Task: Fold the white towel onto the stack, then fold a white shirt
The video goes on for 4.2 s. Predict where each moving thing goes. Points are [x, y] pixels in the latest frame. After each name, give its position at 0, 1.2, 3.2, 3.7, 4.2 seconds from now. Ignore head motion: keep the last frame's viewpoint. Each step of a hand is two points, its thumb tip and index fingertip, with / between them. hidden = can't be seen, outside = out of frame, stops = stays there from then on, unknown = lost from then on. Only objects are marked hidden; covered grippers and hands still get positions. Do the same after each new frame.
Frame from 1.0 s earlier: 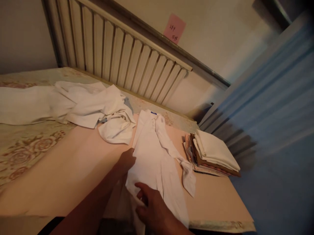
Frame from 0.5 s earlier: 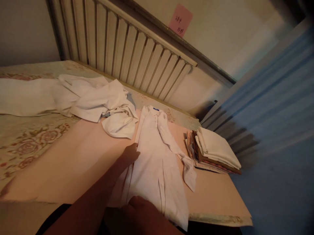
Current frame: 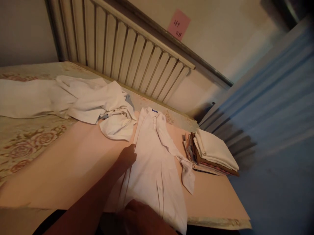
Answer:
white long-sleeved shirt with blue collar label: [153, 160] [154, 154] [160, 157] [154, 157] [160, 162]
left hand: [134, 154]/[135, 147] [145, 157]/[146, 150] [144, 169]/[145, 161] [142, 167]/[143, 159] unknown

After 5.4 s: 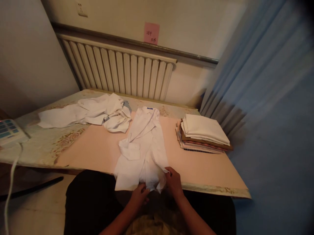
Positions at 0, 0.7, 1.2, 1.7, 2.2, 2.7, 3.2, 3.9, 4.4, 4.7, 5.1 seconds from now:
left hand: [150, 187]/[149, 188] [148, 184]/[150, 181] [167, 167]/[170, 167] [164, 181]/[168, 180] [164, 181]/[166, 181] [167, 185]/[169, 182] [155, 168]/[157, 173] [154, 173]/[155, 172] [131, 176]/[131, 174] [114, 176]/[111, 174] [119, 173]/[117, 176]
right hand: [167, 172]/[163, 171] [169, 167]/[169, 173] [166, 166]/[165, 172] [167, 166]/[168, 173] [166, 167]/[168, 174] [164, 171]/[163, 175] [157, 177]/[155, 178] [167, 169]/[165, 170] [167, 179]/[165, 180] [165, 179]/[164, 182] [164, 180]/[164, 182]

